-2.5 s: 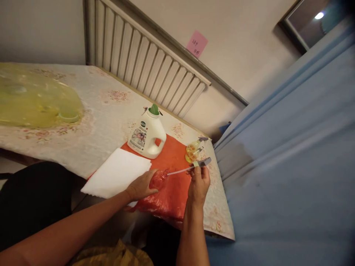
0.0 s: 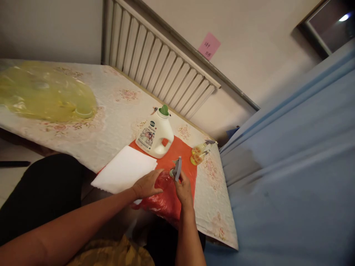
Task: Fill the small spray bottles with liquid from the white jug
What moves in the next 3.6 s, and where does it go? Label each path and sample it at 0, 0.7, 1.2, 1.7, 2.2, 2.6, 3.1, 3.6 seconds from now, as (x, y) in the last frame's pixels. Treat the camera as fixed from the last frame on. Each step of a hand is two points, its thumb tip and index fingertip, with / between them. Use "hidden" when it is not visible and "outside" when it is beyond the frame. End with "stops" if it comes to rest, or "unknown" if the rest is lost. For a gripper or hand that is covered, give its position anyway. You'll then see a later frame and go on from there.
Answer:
right hand: (173, 174)/(171, 172) (171, 174)/(174, 171) (171, 175)/(172, 170) (172, 176)/(172, 169) (171, 177)/(172, 169) (169, 177)/(173, 171) (169, 177)/(172, 172) (166, 181)/(170, 172)

